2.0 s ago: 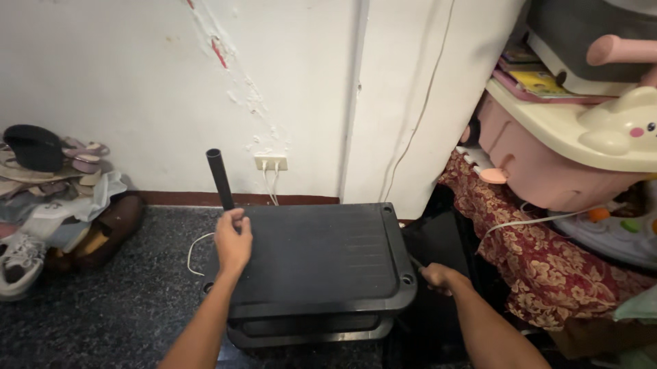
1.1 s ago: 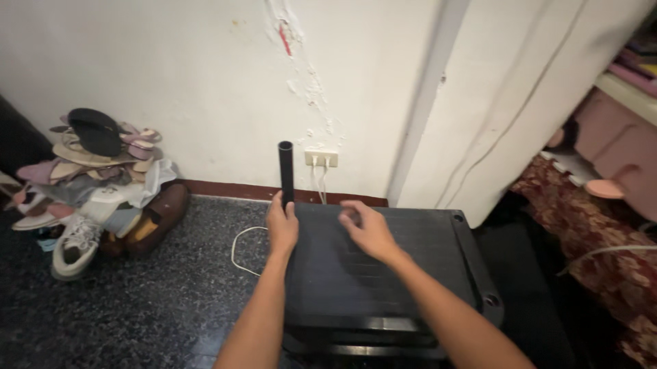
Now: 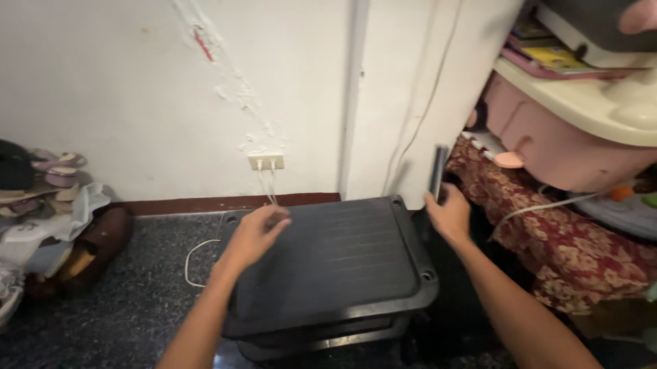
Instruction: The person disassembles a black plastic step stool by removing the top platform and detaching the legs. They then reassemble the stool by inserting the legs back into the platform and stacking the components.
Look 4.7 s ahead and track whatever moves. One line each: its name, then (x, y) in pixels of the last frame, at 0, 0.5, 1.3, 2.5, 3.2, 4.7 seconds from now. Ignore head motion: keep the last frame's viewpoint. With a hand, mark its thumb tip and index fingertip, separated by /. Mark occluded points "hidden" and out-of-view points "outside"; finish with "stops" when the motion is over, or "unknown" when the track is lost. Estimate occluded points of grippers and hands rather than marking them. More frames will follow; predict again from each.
black plastic shelf tray: (328, 262) (328, 262) (328, 262) (301, 246) (306, 265) (315, 241)
dusty black plastic shelf tray: (323, 341) (323, 341) (323, 341) outside (316, 359) (324, 337)
black plastic tube: hidden hidden hidden (201, 345) hidden (224, 286)
left hand: (286, 223)/(284, 212) (290, 239)/(288, 231) (184, 290)/(197, 299) (191, 274)/(208, 280) (212, 278)/(218, 291) (235, 291)/(223, 264)
right hand: (427, 195)/(443, 187) (430, 292)/(431, 275) (402, 312)/(407, 298) (413, 278)/(417, 276) (405, 275)/(394, 269) outside

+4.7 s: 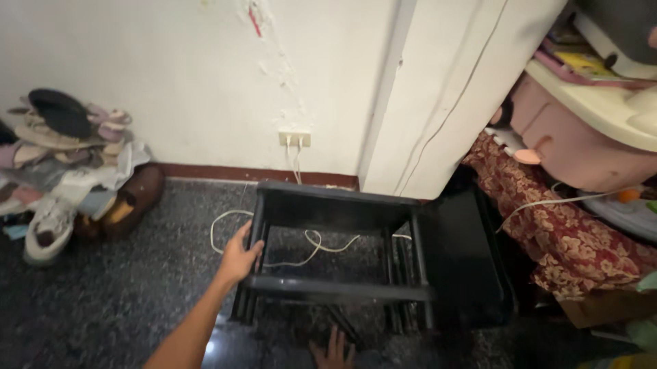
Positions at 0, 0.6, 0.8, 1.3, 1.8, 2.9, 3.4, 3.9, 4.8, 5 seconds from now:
black plastic shelf tray: (337, 208) (334, 203) (333, 203) (321, 208) (314, 212) (314, 215) (318, 206) (318, 206) (321, 206) (325, 209)
dusty black plastic shelf tray: (339, 292) (333, 286) (334, 284) (331, 280) (319, 286) (315, 298) (320, 300) (319, 299) (326, 304) (323, 304)
black plastic tube: (343, 323) (322, 313) (316, 320) (372, 308) (432, 295) hidden hidden hidden hidden hidden
black plastic tube: (254, 238) (254, 229) (255, 227) (252, 239) (242, 241) (237, 248) (236, 255) (238, 252) (234, 258) (234, 264)
black plastic tube: hidden hidden hidden hidden hidden (255, 260) (258, 249) (260, 247) (250, 257) (250, 258)
black plastic tube: (419, 251) (412, 241) (413, 240) (405, 230) (395, 232) (399, 249) (408, 249) stops
black plastic tube: (389, 256) (381, 249) (381, 249) (377, 242) (373, 246) (381, 258) (385, 245) (385, 242) (377, 240) (376, 244)
left hand: (263, 243)/(254, 219) (262, 236)/(253, 214) (263, 233)/(252, 212) (260, 245)/(248, 226) (247, 251)/(238, 230) (245, 252)/(233, 245) (240, 216)/(241, 221) (245, 209)/(240, 211) (234, 211)/(244, 218) (235, 212)/(244, 219)
right hand: (300, 364)/(308, 365) (311, 339)/(319, 338) (304, 345)/(312, 342) (370, 342)/(377, 337) (436, 316)/(434, 314) (386, 204)/(386, 210) (399, 201)/(395, 210) (403, 197)/(395, 209) (400, 215)/(405, 212) (398, 215)/(400, 215)

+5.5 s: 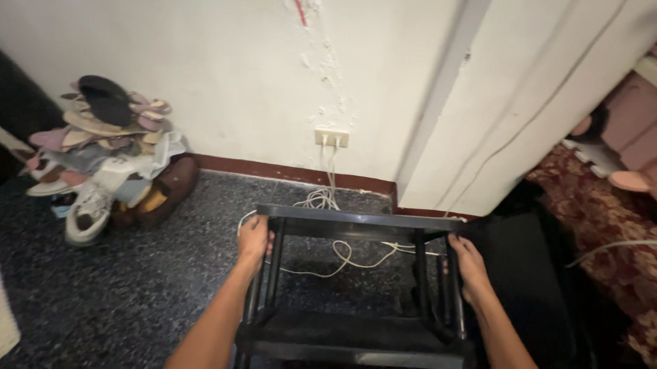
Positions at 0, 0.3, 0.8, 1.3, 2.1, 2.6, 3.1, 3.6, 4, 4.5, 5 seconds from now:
black plastic shelf tray: (359, 222) (360, 219) (359, 212) (356, 212) (346, 223) (318, 248) (329, 270) (334, 238) (328, 227) (323, 229) (300, 248)
dusty black plastic shelf tray: (351, 338) (348, 335) (352, 312) (349, 312) (330, 308) (291, 322) (321, 346) outside outside (339, 360) (278, 348)
black plastic tube: (255, 275) (253, 274) (255, 267) (254, 270) (254, 261) hidden hidden hidden hidden hidden hidden
black plastic tube: (274, 272) (276, 260) (281, 245) (281, 246) hidden hidden hidden hidden hidden hidden hidden
black plastic tube: (456, 287) (460, 294) (461, 291) (462, 289) (432, 330) hidden hidden hidden hidden hidden hidden
black plastic tube: (422, 277) (427, 274) (431, 261) (430, 259) hidden hidden hidden (448, 273) (445, 257) (406, 338) (392, 314)
left hand: (265, 214)/(273, 225) (262, 210)/(271, 220) (258, 209)/(267, 214) (258, 209)/(267, 208) (226, 223)/(218, 210) (441, 290)/(423, 248) (435, 312)/(438, 281) (418, 261)/(422, 246) (414, 236)/(418, 223) (386, 250)/(401, 231) (271, 333)/(292, 311)
right hand: (450, 238)/(445, 240) (459, 235)/(450, 237) (465, 228)/(458, 237) (464, 230)/(457, 231) (435, 301)/(435, 283) (381, 344)/(390, 326) (441, 281)/(441, 264) (439, 253)/(442, 242) (436, 236)/(430, 241) (428, 278)/(396, 287) (391, 259)/(412, 225)

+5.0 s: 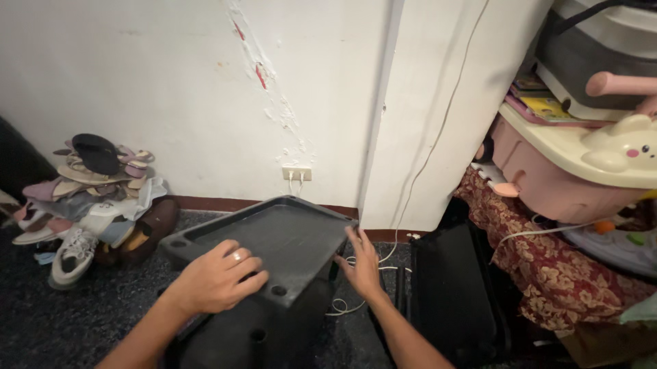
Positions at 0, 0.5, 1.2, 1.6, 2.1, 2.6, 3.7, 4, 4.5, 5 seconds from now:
black plastic shelf tray: (269, 244) (248, 237) (304, 254) (296, 265) (289, 265) (282, 265) (278, 235) (284, 235) (282, 230) (306, 222)
dusty black plastic shelf tray: (257, 328) (240, 320) (300, 347) (308, 360) (315, 357) (310, 356) (293, 337) (290, 335) (279, 336) (287, 336)
black plastic tube: hidden (146, 309) (215, 293) (200, 320) (197, 327) (191, 330) (185, 314) (186, 306) (186, 290) (222, 252)
black plastic tube: hidden hidden (245, 286) (229, 310) (232, 312) (225, 315) (226, 275) (229, 271) (240, 263) (279, 262)
black plastic tube: hidden (187, 344) (395, 331) (399, 332) (391, 306) (391, 314) (378, 311) (374, 312) (357, 323) (302, 306)
black plastic tube: (337, 289) (328, 275) hidden hidden (376, 297) (374, 297) hidden hidden (376, 292) (380, 290)
left hand: (249, 286)/(262, 272) (168, 278)/(195, 241) (331, 283)/(342, 241) (326, 264)/(331, 257) (318, 265)/(324, 253) (345, 268)/(350, 259) (331, 245)/(336, 242) (335, 246)/(339, 242) (315, 244)/(325, 237) (281, 230)/(294, 209)
right hand: (340, 255)/(352, 229) (321, 254)/(320, 241) (340, 268)/(341, 258) (397, 269)/(412, 272) (392, 262)/(381, 275) (390, 264)/(382, 285) (376, 267)/(372, 283) (370, 269)/(364, 281) (388, 251)/(383, 249) (393, 242)/(380, 248)

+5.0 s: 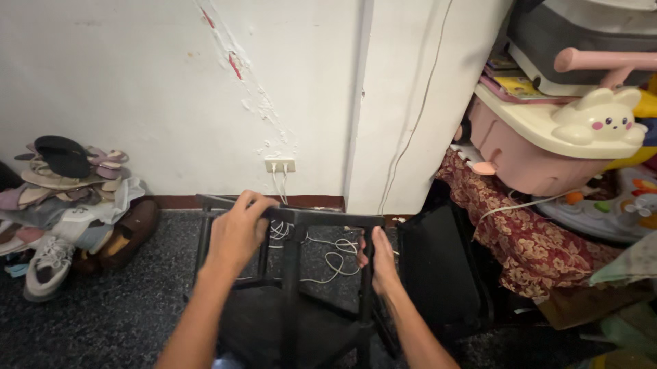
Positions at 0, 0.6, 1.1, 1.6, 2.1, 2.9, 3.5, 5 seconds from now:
black plastic shelf tray: (287, 214) (284, 223) (278, 218) (278, 205) (352, 222) (431, 286) (424, 278) (416, 290)
dusty black plastic shelf tray: (277, 328) (280, 334) (293, 319) (294, 321) (294, 321) (294, 321) (294, 321) (294, 283)
black plastic tube: (203, 251) (215, 249) (204, 258) (218, 251) (218, 251) (218, 251) (218, 251) (229, 210)
black plastic tube: (263, 256) hidden hidden hidden hidden (283, 216) (283, 216) (281, 207)
black plastic tube: (291, 297) (257, 292) hidden hidden hidden hidden hidden (323, 285)
black plastic tube: (366, 275) (359, 291) (349, 281) (355, 312) hidden hidden hidden hidden
left hand: (262, 225)/(273, 202) (333, 258)/(334, 220) (297, 222)/(300, 215) (277, 200)/(286, 193) (338, 200)/(341, 188) (319, 231)/(303, 241) (311, 278)/(304, 275) (286, 295)/(279, 295)
right hand: (377, 227)/(364, 235) (370, 243)/(358, 256) (332, 272)/(340, 274) (347, 302)/(345, 310) (412, 265)/(420, 251) (446, 261)/(465, 254) (444, 267)/(455, 236) (306, 292)/(309, 296)

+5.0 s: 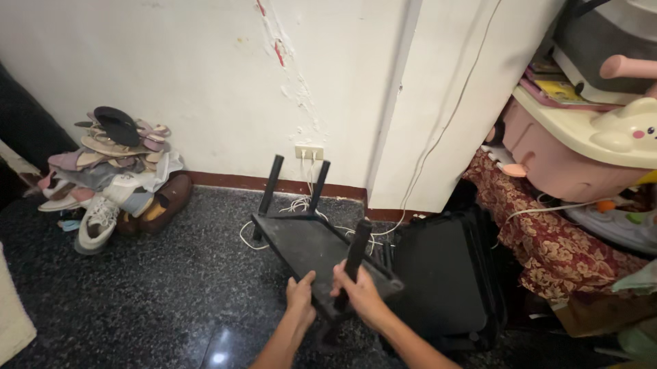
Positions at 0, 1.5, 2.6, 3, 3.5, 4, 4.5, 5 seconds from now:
dusty black plastic shelf tray: (320, 261) (336, 239) (336, 251) (338, 244) (351, 251) (359, 256) (315, 240) (318, 233)
black plastic tube: (271, 184) (306, 123) (428, 224) hidden hidden hidden hidden hidden
black plastic tube: (318, 187) (364, 134) (382, 158) (384, 131) (410, 137) (452, 149) (421, 227) (405, 277)
black plastic tube: (353, 261) (416, 288) hidden hidden hidden hidden hidden hidden
left hand: (311, 271)/(305, 271) (316, 263)/(312, 257) (313, 279)/(309, 271) (304, 269)/(303, 262) (311, 276)/(312, 266) (310, 282)/(311, 273) (283, 262)/(282, 259) (282, 259)/(282, 256)
right hand: (337, 266)/(338, 270) (413, 288)/(410, 277) (419, 234)/(426, 237) (399, 299)/(406, 296) (404, 171)/(425, 159) (425, 148)/(428, 154) (409, 233)/(417, 237) (410, 298)/(409, 284)

